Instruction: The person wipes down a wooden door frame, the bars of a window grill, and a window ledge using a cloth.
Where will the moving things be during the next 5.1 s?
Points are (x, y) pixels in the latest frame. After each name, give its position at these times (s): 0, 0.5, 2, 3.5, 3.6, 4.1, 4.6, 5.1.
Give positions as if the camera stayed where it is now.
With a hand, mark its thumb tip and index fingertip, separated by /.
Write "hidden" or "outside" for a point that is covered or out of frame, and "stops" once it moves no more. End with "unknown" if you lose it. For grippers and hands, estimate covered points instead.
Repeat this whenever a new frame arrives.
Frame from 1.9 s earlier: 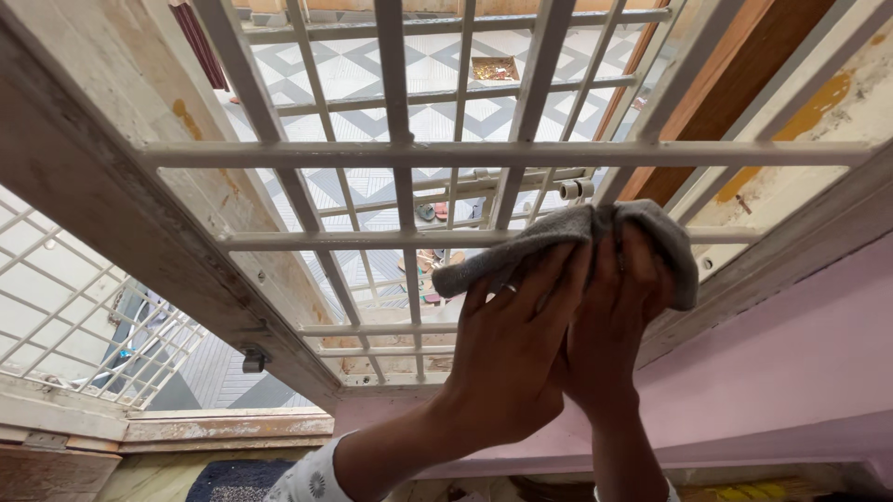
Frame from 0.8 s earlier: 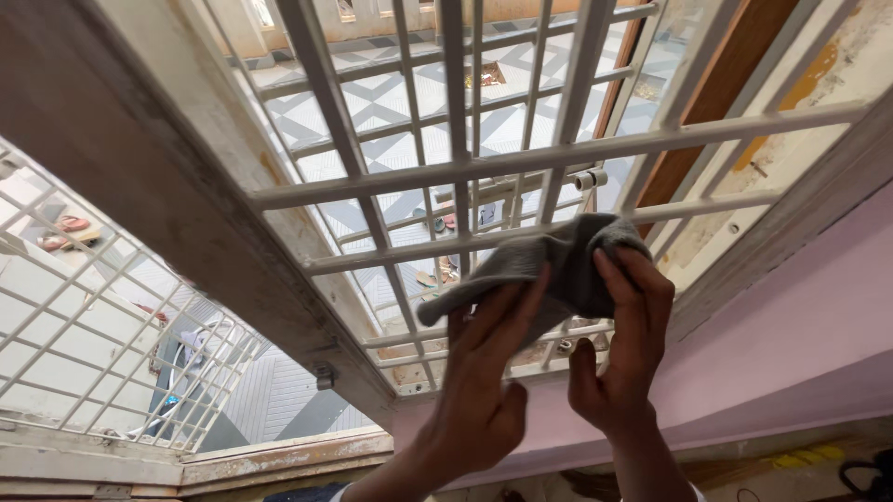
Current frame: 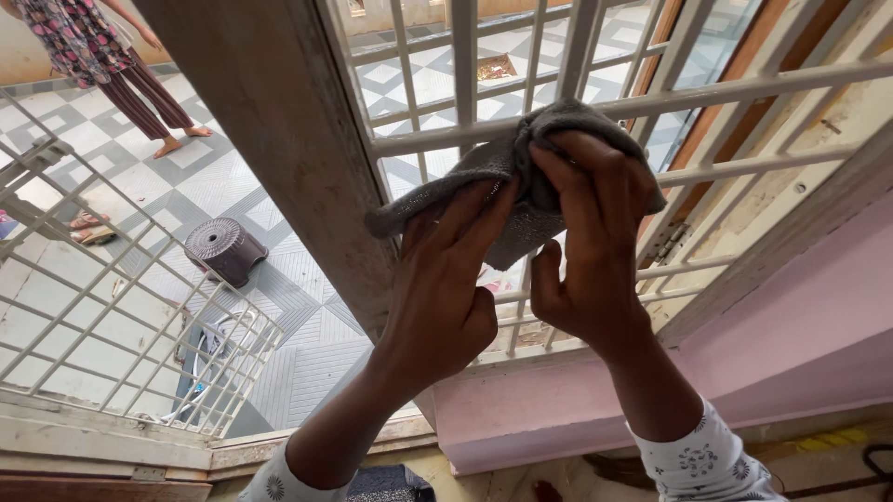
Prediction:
grey cleaning cloth: (523, 174) (640, 107) (720, 244) (653, 345) (641, 366) (604, 391) (544, 416) (483, 447)
left hand: (475, 290)/(506, 177) (621, 213)/(642, 81) (705, 324)/(734, 261) (662, 394)/(665, 357) (647, 407)/(646, 372) (597, 451)/(603, 415) (521, 460)/(502, 404) (458, 471)/(472, 447)
right hand: (551, 242)/(544, 148) (659, 171)/(673, 67) (737, 289)/(753, 237) (663, 375)/(672, 337) (651, 394)/(661, 353) (664, 424)/(632, 391) (603, 461)/(569, 447) (528, 468)/(507, 426)

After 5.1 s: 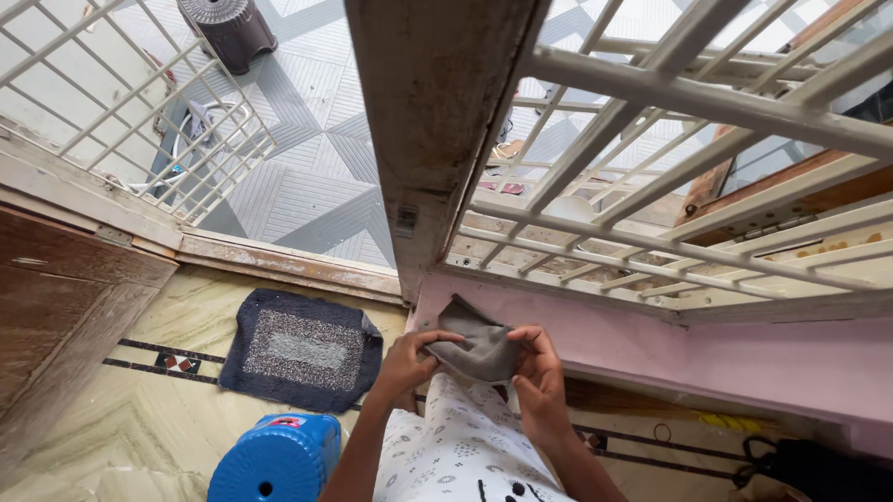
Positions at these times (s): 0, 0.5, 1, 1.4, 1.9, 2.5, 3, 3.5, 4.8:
grey cleaning cloth: (474, 349) (476, 365) (502, 319) (489, 321) (507, 313) (557, 328) (636, 343) (630, 342) (498, 312)
left hand: (437, 358)/(459, 342) (425, 358)/(458, 332) (455, 354)/(489, 309) (462, 354)/(485, 303) (447, 338)/(472, 292) (520, 355)/(544, 306) (612, 378)/(631, 329) (600, 368)/(617, 327) (466, 344)/(489, 297)
right hand: (516, 388)/(513, 343) (546, 389)/(555, 361) (537, 368)/(545, 319) (499, 351)/(513, 298) (481, 350)/(493, 294) (566, 365)/(568, 310) (642, 386)/(650, 332) (624, 379)/(637, 328) (499, 354)/(509, 299)

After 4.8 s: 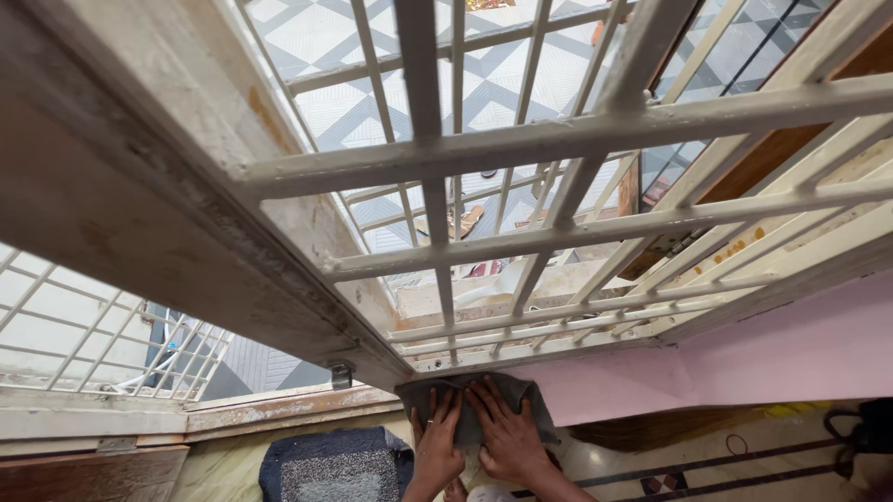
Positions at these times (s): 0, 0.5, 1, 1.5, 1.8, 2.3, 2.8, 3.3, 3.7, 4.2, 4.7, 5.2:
grey cleaning cloth: (470, 404) (539, 397) (603, 388) (563, 393) (479, 405) (453, 407) (501, 404) (599, 389) (604, 387) (568, 394) (469, 409) (449, 411)
left hand: (452, 449)/(458, 391) (519, 440)/(522, 384) (588, 431)/(589, 376) (556, 435)/(554, 381) (475, 452)/(473, 397) (432, 467)/(442, 402) (483, 456)/(492, 395) (586, 434)/(592, 378) (593, 428)/(597, 377) (559, 436)/(567, 389) (460, 454)/(461, 408) (404, 467)/(418, 415)
right hand: (484, 449)/(473, 389) (566, 432)/(543, 376) (627, 430)/(607, 369) (580, 436)/(567, 374) (490, 451)/(483, 389) (467, 448)/(453, 392) (528, 437)/(507, 387) (623, 428)/(607, 374) (625, 423)/(611, 366) (588, 433)/(573, 373) (491, 441)/(466, 391) (457, 447)/(428, 401)

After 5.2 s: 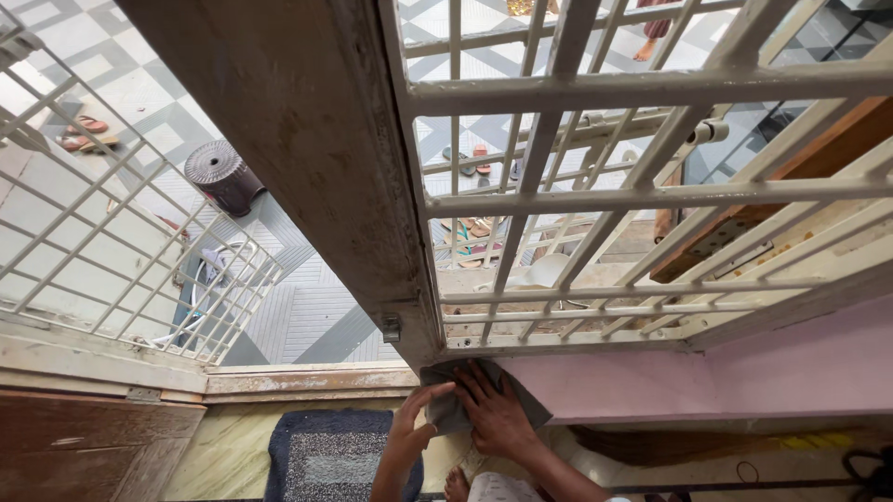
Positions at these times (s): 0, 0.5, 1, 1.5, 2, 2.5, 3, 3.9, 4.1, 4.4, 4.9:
grey cleaning cloth: (474, 393) (466, 407) (455, 404) (463, 413) (412, 468) (408, 489) (410, 472) (401, 448) (404, 440) (396, 429) (406, 374)
left hand: (433, 434)/(449, 388) outside (433, 487)/(447, 467) (430, 443)/(440, 390) (403, 451)/(413, 436) (397, 493)/(412, 469) (380, 496)/(378, 492) (348, 483)/(358, 464) (341, 485)/(348, 473) (325, 479)/(336, 469) (326, 416)/(336, 367)
right hand: (479, 429)/(456, 380) (477, 442)/(455, 388) (470, 437)/(451, 383) (477, 448)/(458, 395) (456, 474)/(421, 454) (429, 490)/(419, 476) (454, 462)/(455, 453) (460, 421)/(465, 418) (461, 413)/(466, 407) (460, 412)/(467, 405) (455, 372)/(454, 367)

